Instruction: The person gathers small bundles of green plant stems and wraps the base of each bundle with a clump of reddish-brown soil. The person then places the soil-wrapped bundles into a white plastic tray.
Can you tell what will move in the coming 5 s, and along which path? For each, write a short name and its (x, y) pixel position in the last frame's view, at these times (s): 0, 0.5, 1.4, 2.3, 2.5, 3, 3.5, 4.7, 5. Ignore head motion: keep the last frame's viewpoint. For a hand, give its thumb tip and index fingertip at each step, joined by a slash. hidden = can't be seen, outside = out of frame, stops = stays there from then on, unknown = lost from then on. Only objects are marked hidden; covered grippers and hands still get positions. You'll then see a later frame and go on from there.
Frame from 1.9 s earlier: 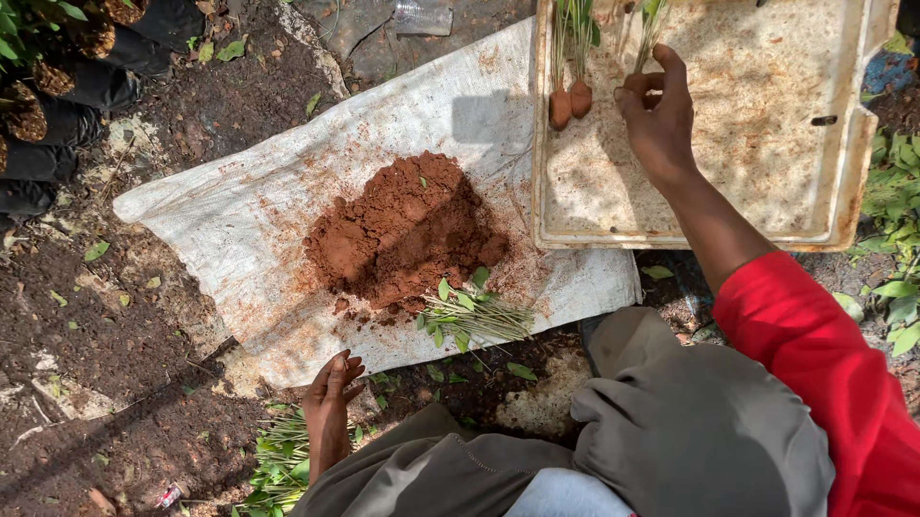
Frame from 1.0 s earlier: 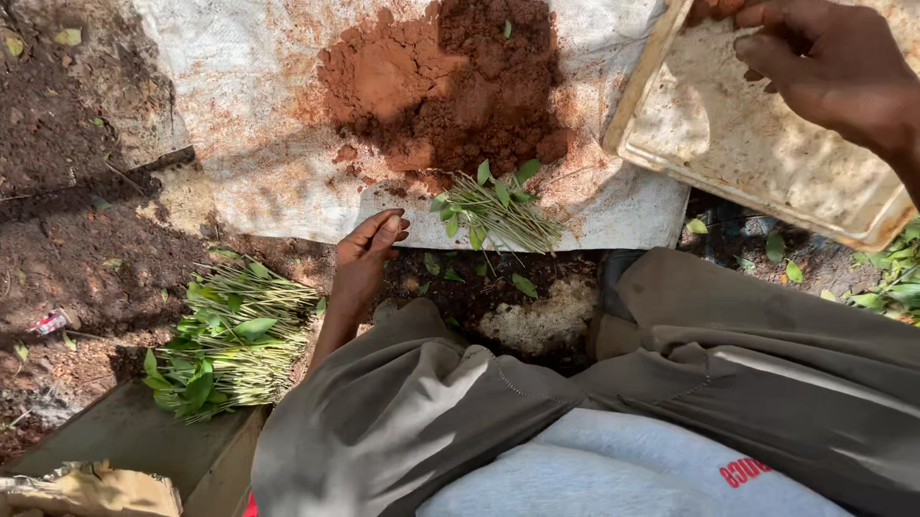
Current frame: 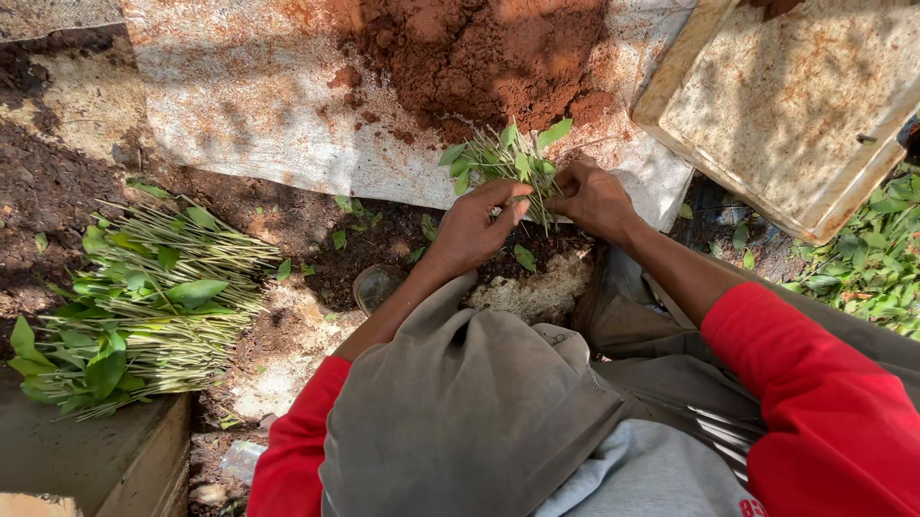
thin stem bundle with soil-wrapped base: hidden hidden hidden hidden hidden (616, 137) (496, 135) (398, 136) (385, 153)
left hand: (521, 196)/(530, 178) (531, 197)/(541, 180) (541, 200)/(549, 193) (543, 213)/(561, 204) (548, 217)/(568, 210) (552, 196)/(553, 203) (508, 157)/(522, 132) (408, 169)/(418, 140) (401, 190)/(418, 166)
right hand: (542, 201)/(558, 187) (557, 189)/(554, 177) (559, 183)/(567, 168) (572, 176)/(576, 177) (567, 182)/(574, 182) (635, 148)/(646, 156) (516, 174)/(503, 174) (424, 181)/(428, 191) (430, 203)/(419, 223)

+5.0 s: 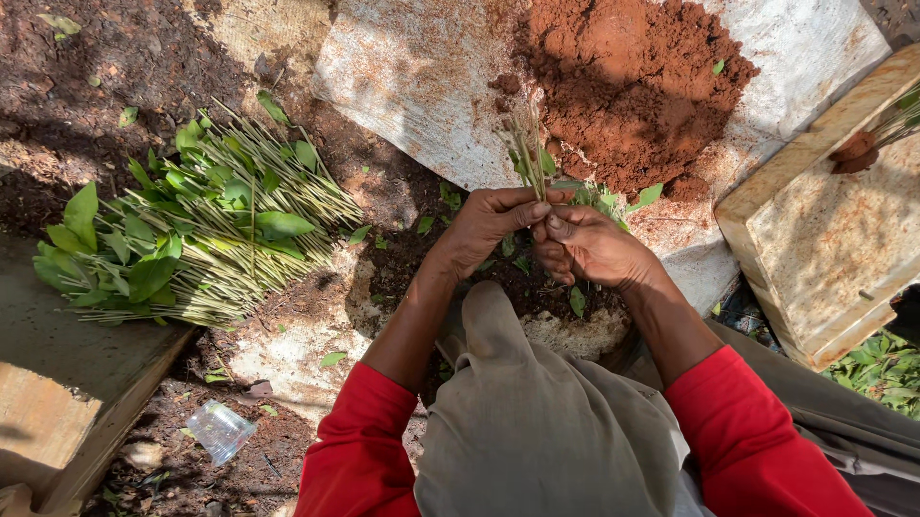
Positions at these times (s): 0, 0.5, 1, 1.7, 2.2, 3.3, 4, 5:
thin stem bundle with soil-wrapped base: (532, 165) (459, 128) (460, 121) (493, 108) (485, 119) (495, 109) (549, 55) (579, 57)
left hand: (540, 203)/(555, 187) (480, 155)/(496, 154) (477, 146)/(497, 139) (509, 120)/(517, 105) (508, 134)/(510, 122) (512, 125)/(518, 126) (442, 131)/(458, 95) (524, 150)/(476, 102)
right hand: (550, 224)/(534, 238) (568, 101)/(563, 45) (544, 56)/(558, 66) (547, 134)/(527, 109) (519, 149)/(509, 133) (515, 148)/(507, 131) (553, 99)/(538, 84) (535, 101)/(530, 87)

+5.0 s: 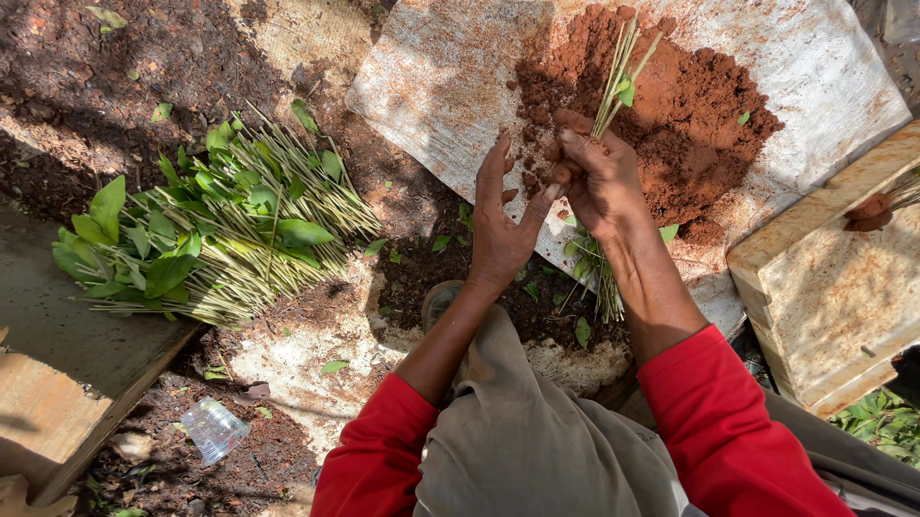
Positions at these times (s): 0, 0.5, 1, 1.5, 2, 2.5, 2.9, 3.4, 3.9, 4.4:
thin stem bundle with soil-wrapped base: (609, 101) (636, 92) (642, 97) (626, 98) (752, 81) outside outside outside outside (907, 237)
left hand: (549, 188)/(506, 136) (531, 193)/(509, 151) (538, 197)/(526, 158) (541, 198)/(538, 163) (545, 199)/(546, 175) (659, 174)/(645, 130) outside/(820, 178) (801, 233)/(745, 200) (758, 227)/(718, 197) (705, 231)/(660, 205)
right hand: (562, 139)/(558, 124) (625, 99)/(581, 121) (618, 100)/(604, 139) (615, 123)/(599, 123) (732, 100)/(705, 107) outside outside outside (916, 245)/(918, 236) (869, 257)/(878, 247)

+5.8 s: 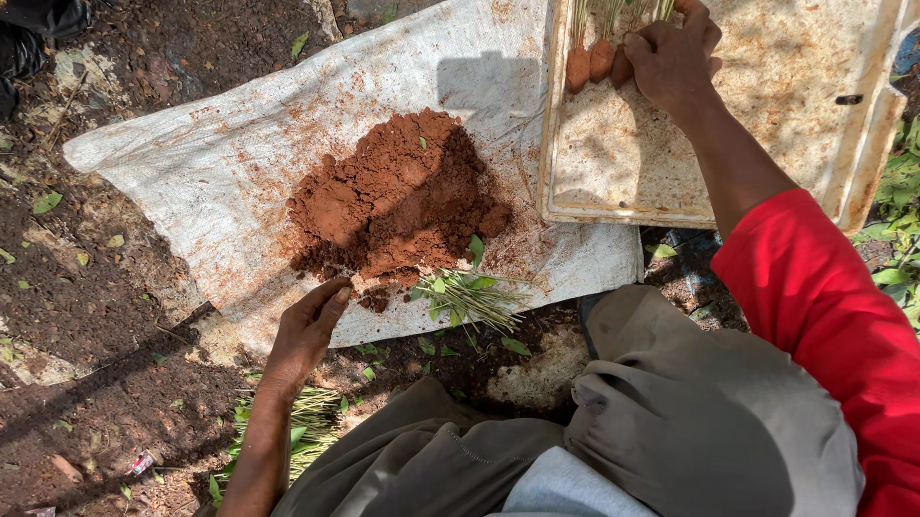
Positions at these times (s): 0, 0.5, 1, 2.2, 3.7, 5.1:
thin stem bundle with soil-wrapped base: (658, 26) (646, 39) hidden hidden (634, 69) (634, 69)
leafy stem bundle with soil-wrapped base: hidden hidden hidden hidden (430, 262) (369, 300)
left hand: (347, 296)/(353, 283) (346, 295)/(351, 282) (376, 319)/(380, 298) (474, 336)/(482, 324) (428, 326)/(439, 297) (387, 325)/(395, 307)
right hand: (632, 40)/(634, 55) (625, 40)/(630, 35) (544, 182)/(541, 154) (504, 301)/(510, 293) (459, 294)/(470, 299) (416, 329)/(411, 327)

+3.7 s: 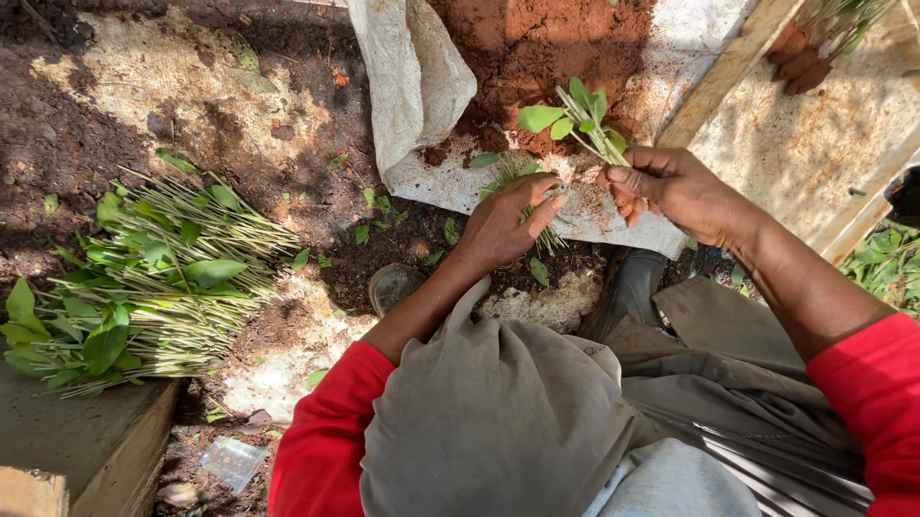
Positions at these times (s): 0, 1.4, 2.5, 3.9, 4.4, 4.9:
leafy stem bundle with soil-wrapped base: (589, 129) (468, 135) (376, 108) (367, 100) (365, 103) (372, 105)
left hand: (559, 198)/(562, 175) (493, 175)/(504, 161) (413, 130)/(422, 112) (406, 119)/(419, 109) (402, 117)/(410, 109) (403, 117)/(417, 116)
right hand: (609, 179)/(604, 192) (507, 199)/(490, 196) (471, 98)/(465, 71) (412, 126)/(415, 110) (419, 128)/(413, 104) (418, 140)/(412, 107)

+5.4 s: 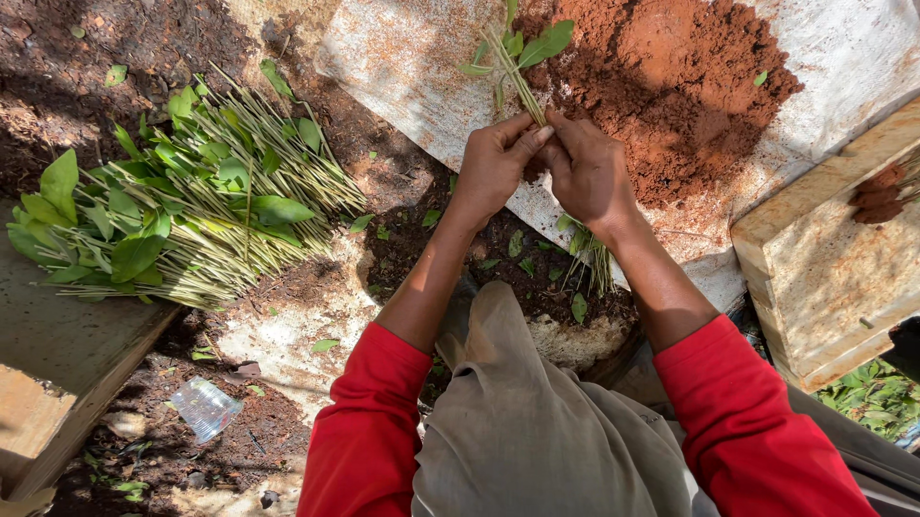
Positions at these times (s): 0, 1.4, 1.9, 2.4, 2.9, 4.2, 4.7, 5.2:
leafy stem bundle with soil-wrapped base: (523, 89) (576, 66) (611, 53) (631, 53) (611, 69) outside outside outside
white woven sack: (611, 108) (641, 60) (658, 58) (647, 69) (643, 70) (631, 66) stops
left hand: (544, 132)/(544, 114) (459, 105)/(500, 95) (443, 61)/(491, 60) (436, 59)/(484, 62) (439, 57)/(484, 63) (632, 135)/(598, 128) (764, 166)/(704, 143) (667, 196)/(616, 161)
right hand: (546, 140)/(547, 113) (571, 118)/(565, 116) (613, 97)/(592, 111) (613, 94)/(591, 107) (600, 95)/(591, 124) outside outside outside

